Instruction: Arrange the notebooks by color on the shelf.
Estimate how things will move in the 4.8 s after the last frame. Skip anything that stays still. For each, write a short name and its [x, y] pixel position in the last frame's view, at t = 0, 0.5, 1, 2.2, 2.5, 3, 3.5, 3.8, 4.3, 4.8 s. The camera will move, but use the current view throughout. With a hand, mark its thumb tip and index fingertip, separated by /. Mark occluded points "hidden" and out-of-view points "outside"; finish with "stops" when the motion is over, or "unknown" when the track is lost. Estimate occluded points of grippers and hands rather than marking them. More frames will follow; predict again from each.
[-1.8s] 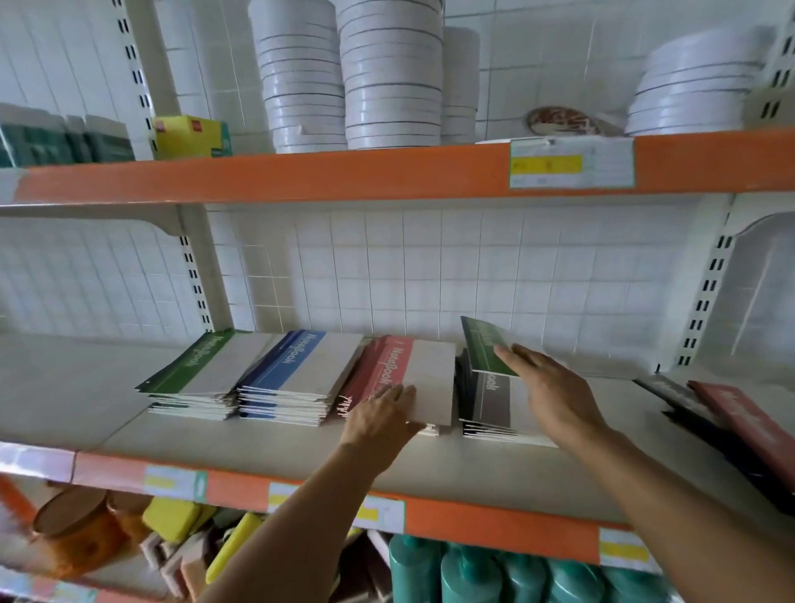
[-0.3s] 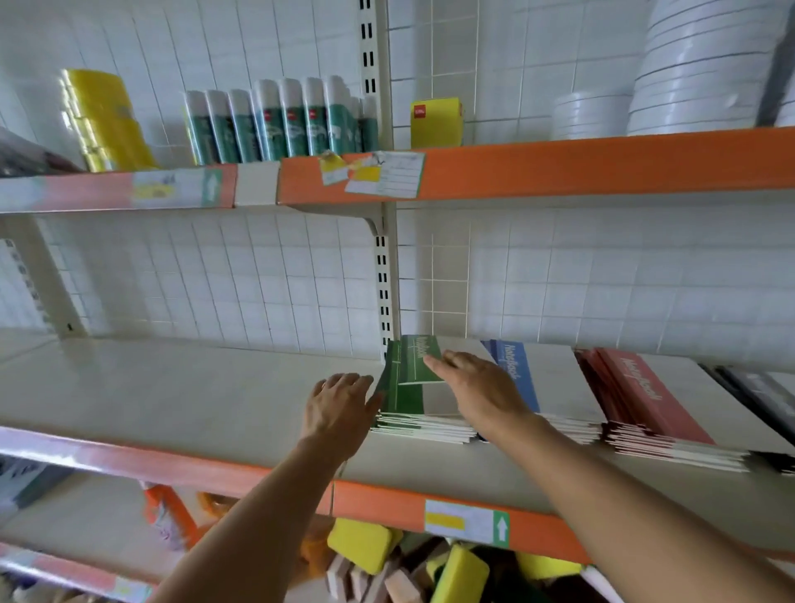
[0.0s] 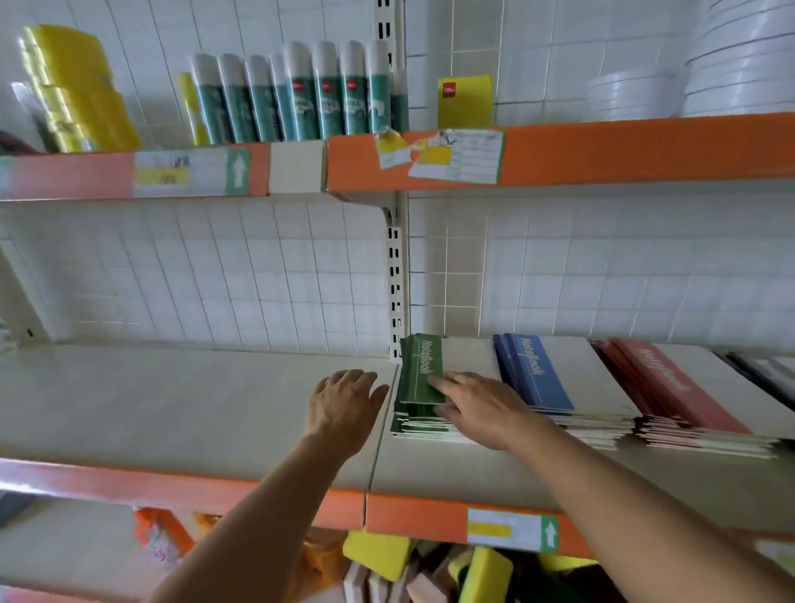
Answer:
left hand: [385, 379]/[377, 367] [432, 393]/[429, 387] [704, 482]/[680, 454] outside outside outside outside outside outside outside
right hand: [435, 403]/[427, 371] [478, 411]/[488, 374] outside outside outside outside outside outside outside outside

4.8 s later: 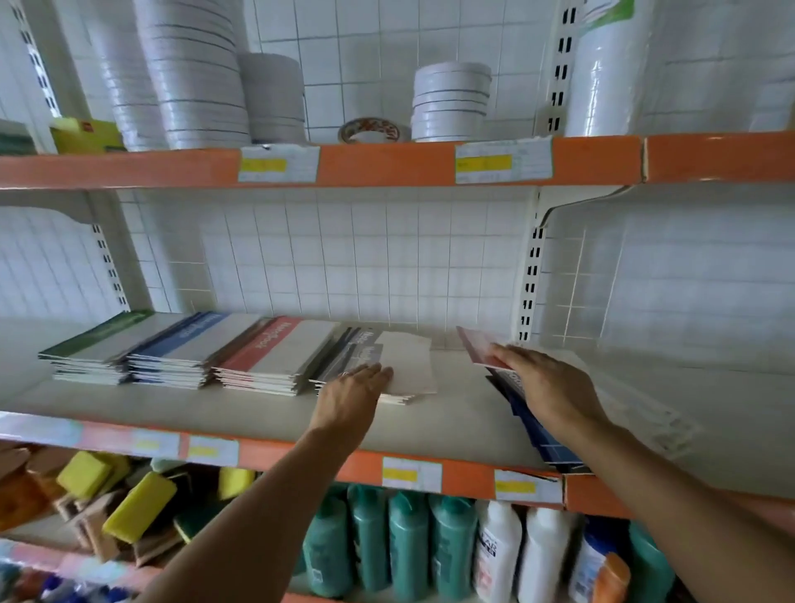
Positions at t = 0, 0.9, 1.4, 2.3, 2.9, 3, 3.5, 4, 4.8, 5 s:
red-striped notebook: [503, 353] [398, 330] [278, 336] [280, 344] stops
gray-striped notebook: [521, 376] [521, 376] [521, 376] [521, 376] [521, 376] [521, 376] [542, 374] [605, 390] [623, 396] [626, 398]
blue-striped notebook: hidden [555, 427] [555, 427] [555, 427] [555, 427] [555, 427] [555, 427] [555, 427] [554, 386] [556, 389]
left hand: [373, 374]/[395, 350] [313, 369]/[314, 357] [203, 356]/[211, 365] [306, 362]/[317, 355] [504, 412]/[505, 396] [523, 412]/[521, 396] [559, 439]/[548, 380] [576, 454]/[550, 410] [579, 445]/[570, 404] [577, 444]/[572, 414]
right hand: [524, 365]/[491, 330] [401, 346]/[375, 305] [275, 348]/[243, 317] [392, 366]/[405, 343] [578, 429]/[579, 380] [574, 428]/[574, 376] [560, 417]/[562, 373] [570, 409]/[588, 409] [603, 424]/[591, 401] [630, 434]/[596, 386]

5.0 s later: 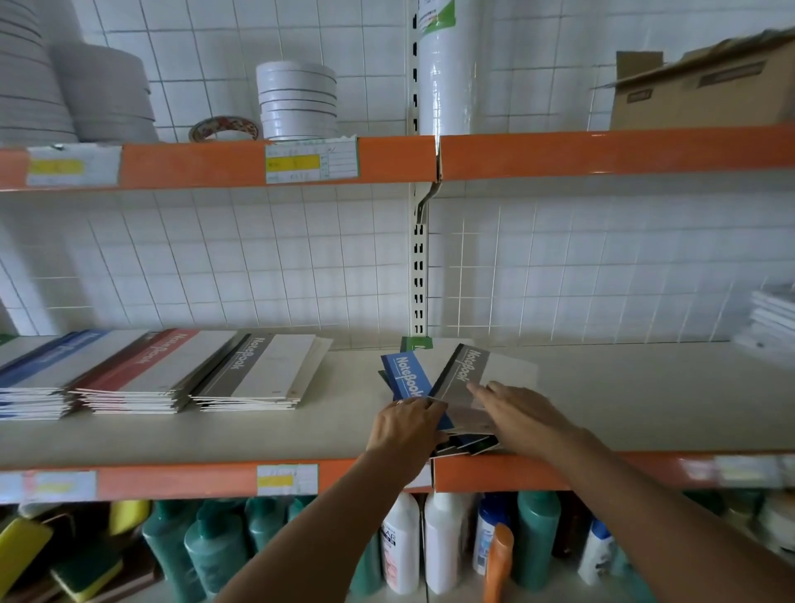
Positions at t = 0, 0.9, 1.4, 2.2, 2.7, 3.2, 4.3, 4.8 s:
gray-striped notebook: [484, 379] [484, 357] [342, 360] [261, 366] [255, 366] [262, 366] stops
blue-striped notebook: [422, 378] [428, 391] [222, 416] [121, 398] [25, 383] [60, 377] [69, 360] [69, 360]
left hand: [446, 428]/[445, 400] [403, 397]/[421, 361] [174, 463]/[222, 428] [49, 446]/[110, 425] outside/[6, 411] [20, 415]/[30, 399] [159, 436]/[194, 412] [340, 438]/[347, 408]
right hand: [491, 412]/[464, 371] [519, 394]/[479, 332] [391, 400]/[329, 364] [284, 410]/[255, 393] [212, 404]/[232, 370] [219, 395]/[239, 395] [308, 453]/[339, 428] [427, 453]/[448, 402]

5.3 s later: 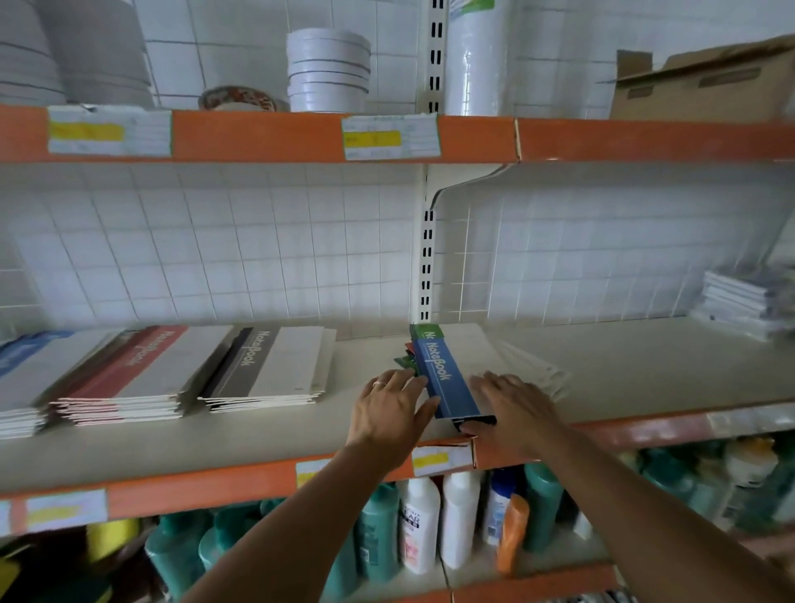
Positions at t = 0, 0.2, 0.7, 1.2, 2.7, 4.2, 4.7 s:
blue-striped notebook: [462, 374] [461, 362] [480, 342] [493, 340] [115, 384] [28, 368] [26, 365]
green-striped notebook: hidden hidden [451, 361] [468, 387] outside outside outside
left hand: [438, 392]/[428, 371] [448, 384]/[433, 382] [513, 391]/[470, 353] [508, 432]/[493, 369] outside outside outside
right hand: [458, 419]/[470, 374] [471, 390]/[474, 383] [521, 359]/[488, 316] [539, 364]/[502, 321] [118, 428]/[26, 380] outside outside

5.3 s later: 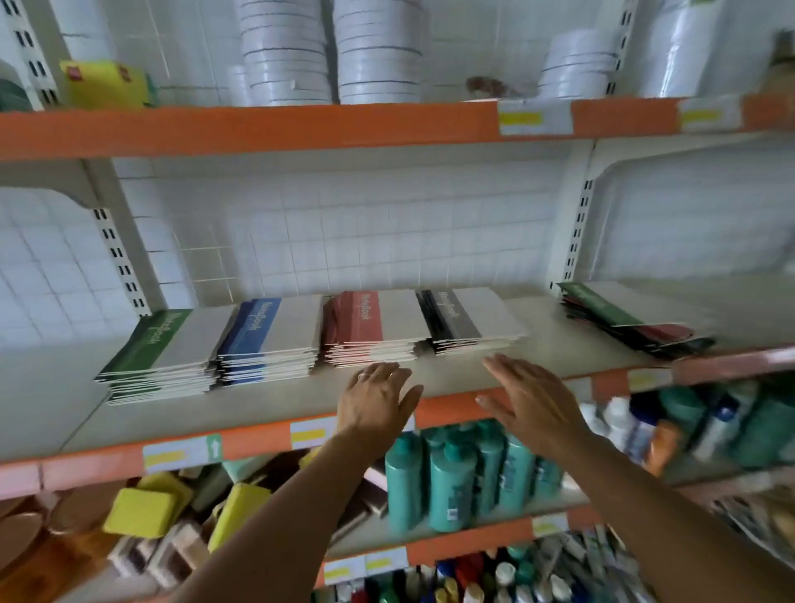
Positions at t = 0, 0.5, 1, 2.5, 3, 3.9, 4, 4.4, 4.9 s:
green-striped notebook: [621, 302] [621, 302] [621, 302] [660, 296] [673, 290] [585, 286] [565, 286] [508, 284] [472, 277]
red-striped notebook: [665, 332] [665, 332] [665, 332] [650, 312] [673, 319] [527, 310] [500, 316] [417, 316] [388, 315]
left hand: [417, 383]/[407, 370] [599, 380]/[581, 363] [615, 333]/[614, 311] [721, 336]/[677, 309] [710, 342]/[685, 321] [543, 334]/[535, 331] [519, 339]/[512, 336] [428, 330]/[425, 311] [423, 335]/[395, 310]
right hand: [475, 392]/[481, 359] [665, 389]/[667, 351] [682, 335]/[684, 309] [701, 307]/[681, 300] [715, 313]/[686, 276] [629, 300]/[596, 266] [614, 300]/[578, 267] [549, 299]/[512, 265] [508, 288]/[476, 260]

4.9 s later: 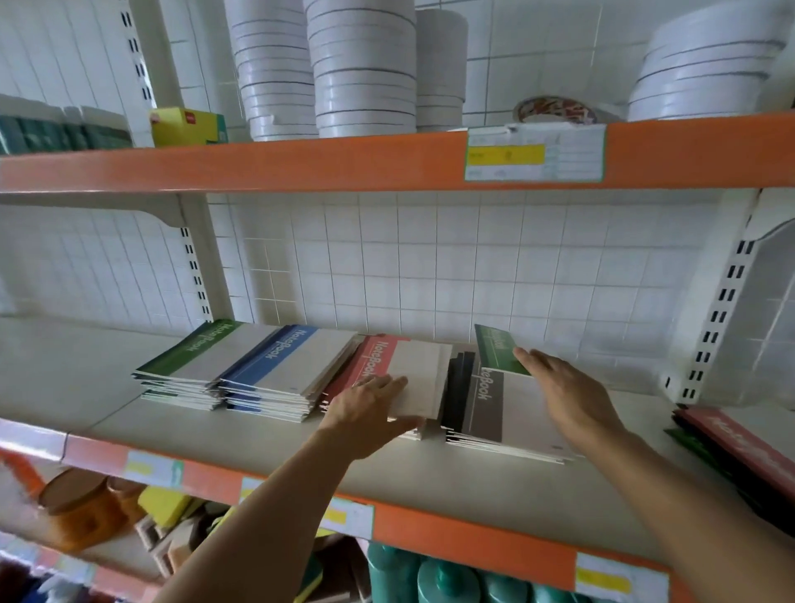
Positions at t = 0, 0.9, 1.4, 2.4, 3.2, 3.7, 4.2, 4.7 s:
green-striped notebook: [515, 352] [427, 363] [286, 349] [201, 342] [201, 346] [201, 346] [201, 346] hidden
left hand: [422, 415]/[405, 373] [319, 386]/[314, 378] [174, 399]/[190, 392] [129, 354]/[139, 351] [127, 394]/[155, 394] [252, 476]/[280, 455] [460, 599]/[464, 560] [644, 515]/[629, 487]
right hand: [559, 381]/[518, 332] [452, 399]/[416, 345] [301, 374]/[271, 331] [160, 366]/[177, 335] [163, 411]/[217, 382] [271, 526]/[362, 487] outside outside

